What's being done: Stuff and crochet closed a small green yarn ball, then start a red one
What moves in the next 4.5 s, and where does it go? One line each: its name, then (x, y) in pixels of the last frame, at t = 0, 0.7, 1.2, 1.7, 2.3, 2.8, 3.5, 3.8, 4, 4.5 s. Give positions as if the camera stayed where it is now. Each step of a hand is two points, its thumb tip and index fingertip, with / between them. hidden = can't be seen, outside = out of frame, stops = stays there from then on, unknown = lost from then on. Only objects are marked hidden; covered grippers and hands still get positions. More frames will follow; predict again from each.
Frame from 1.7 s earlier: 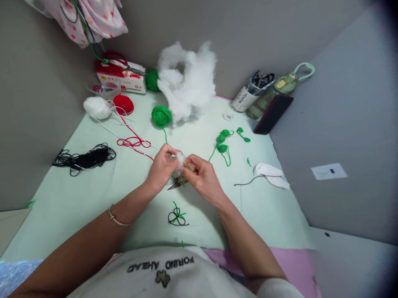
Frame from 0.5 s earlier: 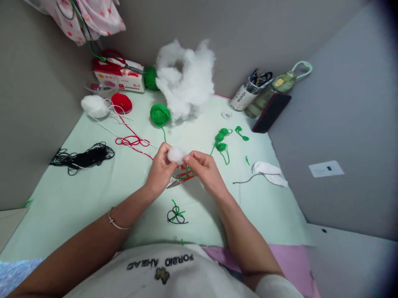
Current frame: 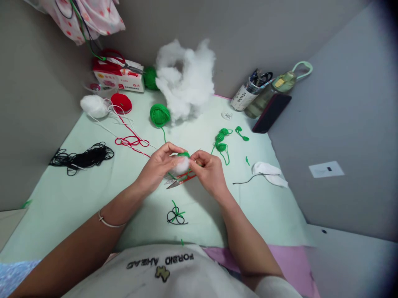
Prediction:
left hand: (183, 156)/(181, 154) (179, 153)/(172, 153) (182, 156)/(174, 156) (181, 159)/(172, 155) (185, 160)/(175, 156) (187, 160)/(178, 156) (184, 151)/(177, 158) (187, 161)/(173, 161) (181, 160)/(172, 153) (191, 162)/(180, 156)
right hand: (187, 161)/(192, 167) (186, 160)/(190, 170) (184, 161)/(189, 170) (186, 165)/(189, 173) (186, 162)/(190, 169) (188, 161)/(196, 168) (188, 159)/(196, 167) (188, 158)/(191, 167) (183, 169)/(185, 170) (189, 158)/(195, 165)

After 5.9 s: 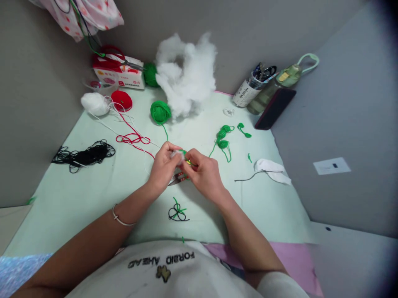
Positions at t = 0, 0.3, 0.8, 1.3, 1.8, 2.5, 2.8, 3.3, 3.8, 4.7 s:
small tuft of white stuffing: (178, 156) (183, 156) (179, 163) (185, 158) (182, 158) (184, 159) (185, 161) (181, 159) (182, 157) (179, 159)
left hand: (185, 155)/(179, 151) (182, 147)/(182, 152) (184, 155)/(176, 152) (191, 157)/(180, 155) (185, 154)/(176, 152) (191, 158)/(181, 154) (190, 157)/(181, 153) (184, 153)/(175, 152) stops
right hand: (184, 163)/(187, 167) (189, 157)/(195, 163) (183, 166)/(186, 166) (188, 154)/(193, 163) (187, 157)/(190, 163) (188, 155)/(194, 167) (190, 157)/(192, 168) (189, 159)/(188, 163) (184, 157)/(190, 167) (185, 160)/(185, 165)

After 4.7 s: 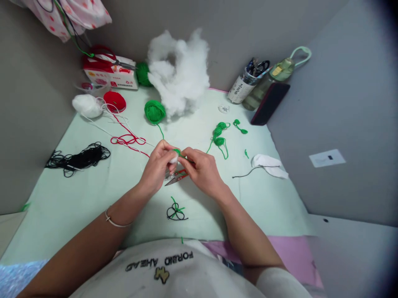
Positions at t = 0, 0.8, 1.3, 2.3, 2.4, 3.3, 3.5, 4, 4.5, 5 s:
right hand: (181, 159)/(181, 164) (179, 161)/(179, 168) (180, 152)/(185, 164) (180, 154)/(183, 161) (181, 151)/(186, 159) (178, 151)/(181, 162) (177, 153)/(181, 163) (177, 160)/(178, 167) (180, 156)/(186, 167) (176, 156)/(180, 163)

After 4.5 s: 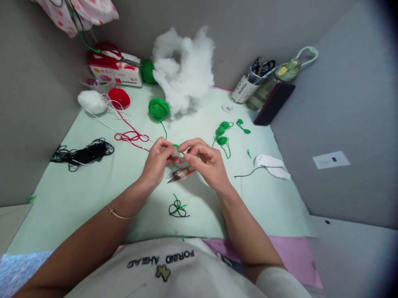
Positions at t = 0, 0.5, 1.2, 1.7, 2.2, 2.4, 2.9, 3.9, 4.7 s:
small green crocheted ball: (176, 147) (178, 149) (179, 147) (176, 146) (174, 149) (177, 147) (180, 147) (167, 139) (172, 143)
small tuft of white stuffing: (177, 153) (175, 154) (175, 148) (177, 149) hidden hidden hidden (167, 143) (173, 149)
left hand: (178, 148)/(170, 147) (180, 151)/(172, 150) (184, 149)/(175, 147) (183, 151)/(176, 145) (180, 150)/(171, 148) (180, 149)/(173, 147) (182, 148)/(176, 146) (171, 142)/(168, 135) (177, 149)/(171, 141)
right hand: (184, 153)/(190, 165) (179, 154)/(183, 160) (180, 151)/(181, 161) (179, 149)/(185, 159) (177, 158)/(178, 164) (178, 154)/(182, 160) (180, 152)/(182, 160) (195, 160)/(189, 159) (178, 153)/(169, 161)

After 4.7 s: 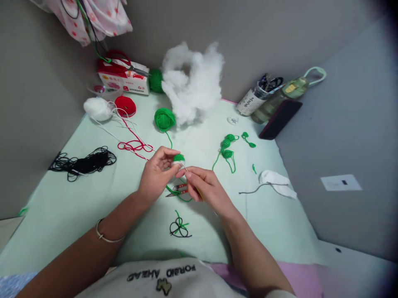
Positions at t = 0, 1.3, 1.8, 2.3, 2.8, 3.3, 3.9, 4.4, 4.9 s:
small green crocheted ball: (179, 159) (183, 164) (179, 159) (178, 159) (182, 163) (171, 152) (187, 163) (185, 163) (178, 163)
yellow-handled crochet hook: (187, 172) (186, 177) (203, 194) (203, 190) (186, 177) (195, 226) (201, 169) (200, 170) (197, 191)
left hand: (184, 166)/(178, 156) (184, 168)/(184, 163) (181, 160)/(178, 155) (182, 161)/(178, 156) (185, 165)/(181, 162) (174, 155)/(170, 148) (192, 172)/(192, 158) (189, 166)/(189, 160) (183, 166)/(185, 159)
right hand: (186, 171)/(175, 178) (181, 181)/(180, 189) (188, 173)/(180, 183) (188, 171)/(183, 179) (181, 177)/(181, 187) (170, 205)/(161, 217) (189, 165)/(196, 169) (190, 166)/(192, 168) (186, 175)/(178, 187)

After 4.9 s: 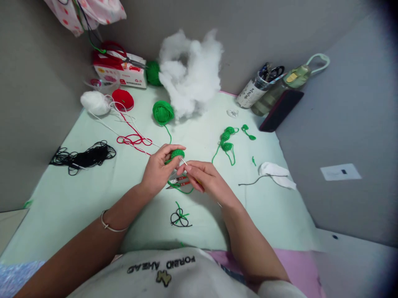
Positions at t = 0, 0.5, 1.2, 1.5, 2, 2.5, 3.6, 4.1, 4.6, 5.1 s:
small green crocheted ball: (177, 155) (179, 154) (181, 156) (172, 147) (183, 153) (179, 149) (181, 157) (188, 155) (182, 155) (178, 156)
yellow-handled crochet hook: (196, 180) (201, 178) (184, 170) (191, 205) (208, 159) stops
left hand: (182, 157)/(184, 150) (182, 158)/(188, 149) (179, 160)/(188, 155) (175, 149)/(178, 143) (183, 151)/(188, 147) (181, 151)/(178, 144) (186, 159)/(178, 156) (191, 160)/(187, 152) (188, 159)/(181, 152) (185, 157)/(178, 154)
right hand: (185, 165)/(178, 177) (187, 165)/(182, 174) (181, 172)/(179, 180) (171, 190)/(162, 208) (181, 165)/(181, 159) (201, 152)/(200, 165) (189, 166)/(185, 174) (190, 157)/(195, 169) (185, 157)/(190, 172) (182, 164)/(185, 173)

